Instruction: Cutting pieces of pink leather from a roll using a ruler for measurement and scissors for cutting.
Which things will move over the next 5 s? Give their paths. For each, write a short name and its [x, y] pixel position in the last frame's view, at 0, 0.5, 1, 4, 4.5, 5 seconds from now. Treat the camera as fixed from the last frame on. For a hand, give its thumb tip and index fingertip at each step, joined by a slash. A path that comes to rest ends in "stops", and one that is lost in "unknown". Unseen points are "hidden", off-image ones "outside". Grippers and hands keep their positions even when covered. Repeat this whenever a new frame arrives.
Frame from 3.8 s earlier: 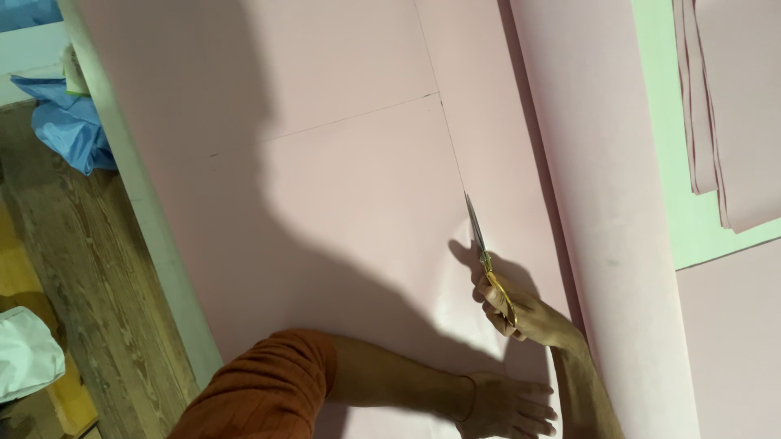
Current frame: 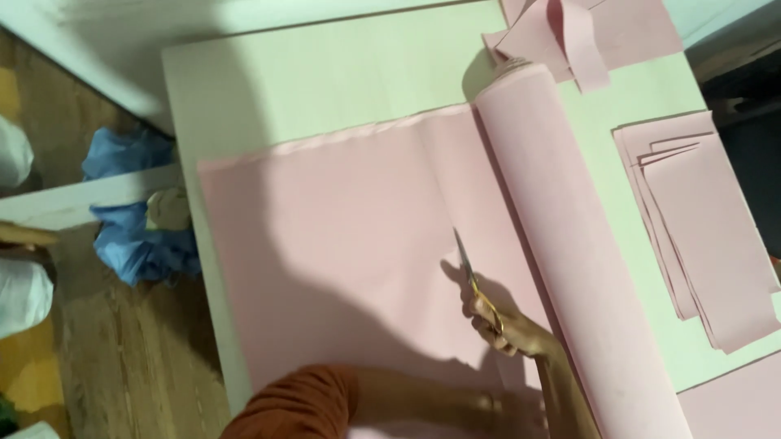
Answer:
gold-handled scissors: [473, 284] [478, 283] [477, 276] [429, 148] [445, 122] [374, 290]
right hand: [483, 296]/[478, 325] [485, 300]/[476, 322] [484, 292]/[476, 319] [432, 155]/[435, 192] [452, 133]/[436, 155] unknown

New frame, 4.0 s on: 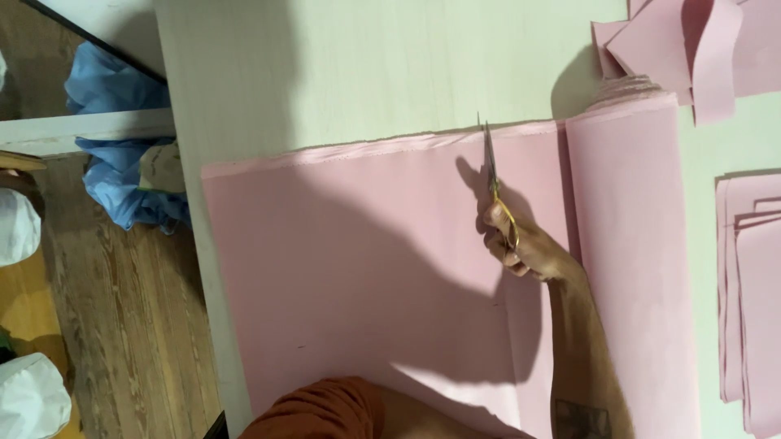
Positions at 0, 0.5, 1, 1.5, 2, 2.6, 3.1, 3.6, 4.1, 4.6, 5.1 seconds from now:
gold-handled scissors: [494, 189] [525, 166] [411, 377] outside outside [37, 248] [111, 204] [108, 197] [125, 191] [123, 189] [118, 187]
long pink leather panel: [372, 335] [372, 335] [372, 335] [372, 335] [372, 335] outside [393, 393] [378, 363] [365, 355] stops
thin pink leather strip: hidden hidden hidden hidden hidden [306, 154] [322, 146] [306, 144] [291, 144] stops
right hand: [500, 206]/[488, 238] [535, 189]/[501, 200] unknown

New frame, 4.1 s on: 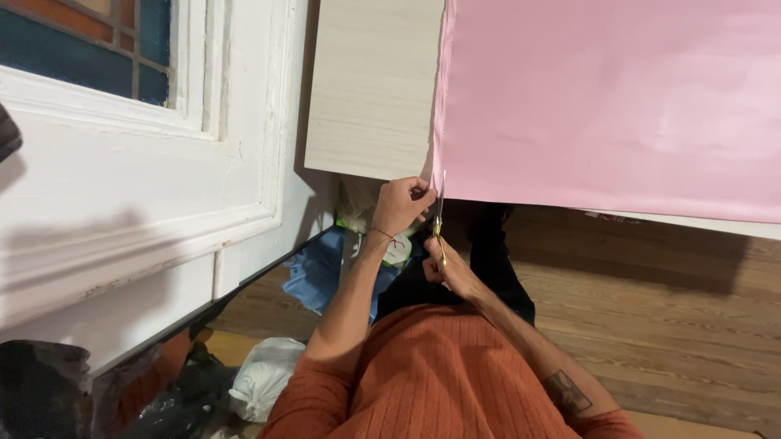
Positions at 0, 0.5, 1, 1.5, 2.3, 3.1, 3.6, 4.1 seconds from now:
gold-handled scissors: [437, 226] [436, 226] [435, 226] [437, 217] [436, 212] [436, 203] [438, 191] [438, 182]
long pink leather panel: [622, 104] [619, 108] [617, 107] [623, 112] [619, 110] [624, 110] [619, 114] [619, 120]
thin pink leather strip: [442, 95] [440, 99] [439, 100] [439, 102] [437, 106] [434, 111] [433, 113] [432, 119]
left hand: [435, 192]/[433, 194] [435, 193]/[432, 195] [433, 195]/[431, 198] [430, 203]/[428, 203] [427, 206]/[423, 208] [427, 210]/[417, 215] [421, 214]/[414, 218] [420, 215]/[413, 220]
right hand: [433, 241]/[429, 257] [433, 240]/[427, 255] [429, 243]/[429, 257] [432, 235]/[426, 250] [431, 228]/[427, 245] [432, 214]/[422, 232] [434, 205]/[427, 227] [431, 196]/[426, 215]

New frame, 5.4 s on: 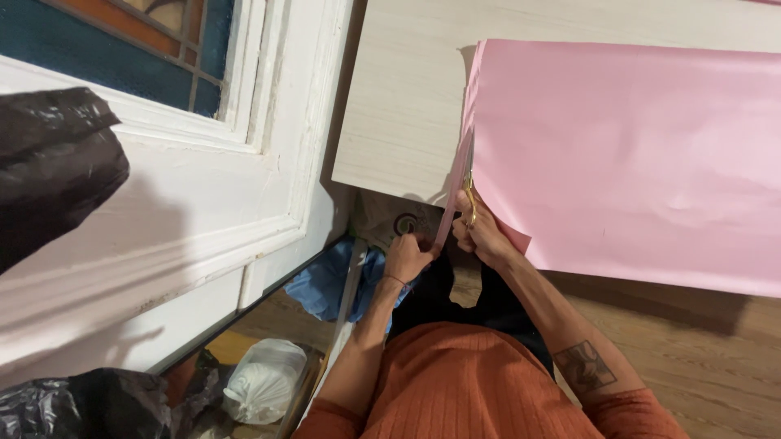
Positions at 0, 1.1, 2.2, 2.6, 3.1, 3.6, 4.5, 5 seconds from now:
gold-handled scissors: [469, 178] [476, 148] [479, 136] [478, 207] [484, 138] [486, 135] [484, 114] [485, 106]
long pink leather panel: [647, 165] [657, 172] [676, 175] stops
thin pink leather strip: [463, 146] [466, 149] [467, 133] stops
left hand: [441, 244]/[431, 245] [440, 250]/[427, 251] [444, 173]/[430, 176] [476, 96]/[464, 75] [474, 87]/[465, 86] [475, 86]/[476, 79] [471, 96]/[475, 82] [467, 101]/[473, 76]
right hand: [462, 190]/[449, 200] [473, 156]/[460, 182] [488, 134]/[470, 169] [513, 194]/[479, 237] [497, 138]/[479, 177] [496, 138]/[479, 175] [483, 124]/[468, 149] [484, 114]/[471, 142]

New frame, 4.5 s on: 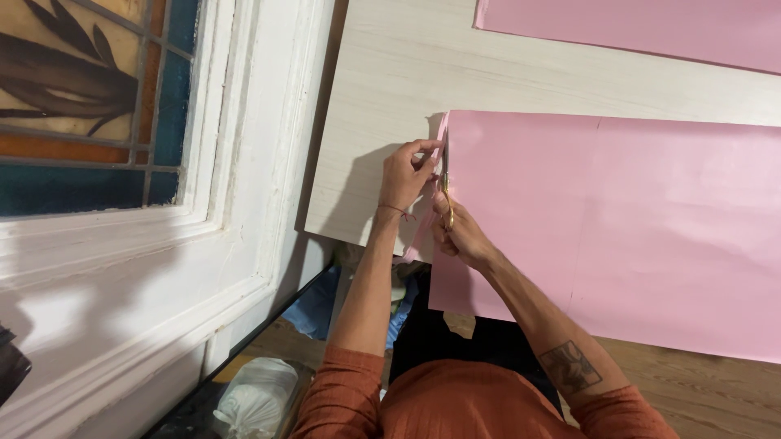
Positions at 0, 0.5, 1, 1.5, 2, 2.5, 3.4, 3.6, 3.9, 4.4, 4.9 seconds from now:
gold-handled scissors: [445, 179] [446, 172] [450, 161] [452, 151] [528, 191] [641, 303] outside outside outside outside outside
long pink leather panel: [635, 232] [635, 232] [635, 232] [635, 232] [635, 232] [698, 249] [776, 213] outside outside [720, 207] [720, 207]
thin pink leather strip: [433, 187] [433, 188] [432, 188] [430, 187] outside [425, 17] [425, 17] [425, 17] [425, 17] hidden hidden
left hand: [435, 158]/[439, 144] [432, 162]/[438, 138] [431, 165]/[436, 140] [426, 164]/[431, 142] outside [494, 221]/[489, 176] [606, 250]/[615, 216] [740, 326]/[742, 294] outside outside outside
right hand: [442, 192]/[432, 210] [444, 182]/[435, 203] [447, 173]/[438, 193] [450, 162]/[440, 185] [512, 209]/[508, 221] [644, 318]/[607, 315] outside outside outside outside outside

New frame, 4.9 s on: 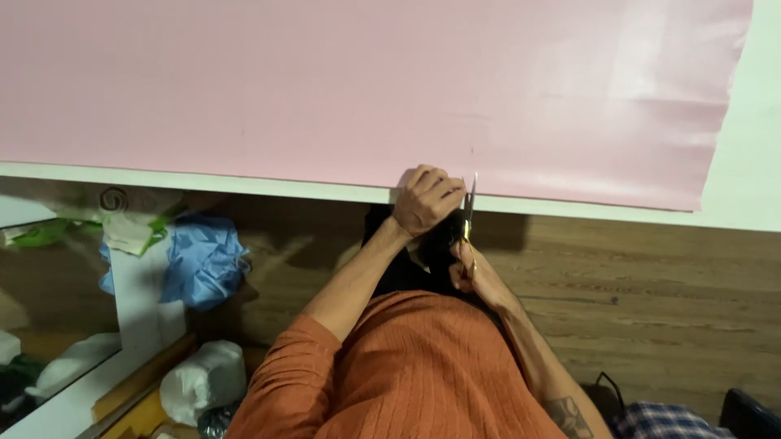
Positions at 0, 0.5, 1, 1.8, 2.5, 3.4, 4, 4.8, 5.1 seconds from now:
gold-handled scissors: [467, 224] [466, 225] [465, 223] [466, 218] [466, 209] [469, 202] [471, 193] [473, 183] [474, 177]
long pink leather panel: [293, 79] [311, 89] [310, 88] [314, 93] [315, 88] [315, 89] [310, 85] [305, 77] [305, 78]
left hand: [462, 195]/[460, 193] [465, 195]/[461, 191] [465, 194]/[460, 192] [463, 197]/[457, 195] [465, 198]/[457, 197] [461, 204]/[455, 202] [459, 207]/[458, 201] [464, 222]/[461, 207] [462, 218]/[462, 206]
right hand: [466, 244]/[455, 261] [464, 244]/[453, 260] [464, 243]/[450, 258] [461, 240]/[455, 258] [460, 231]/[458, 249] [466, 218]/[457, 238] [471, 208]/[458, 231] [468, 199]/[455, 220] [468, 192]/[453, 209]

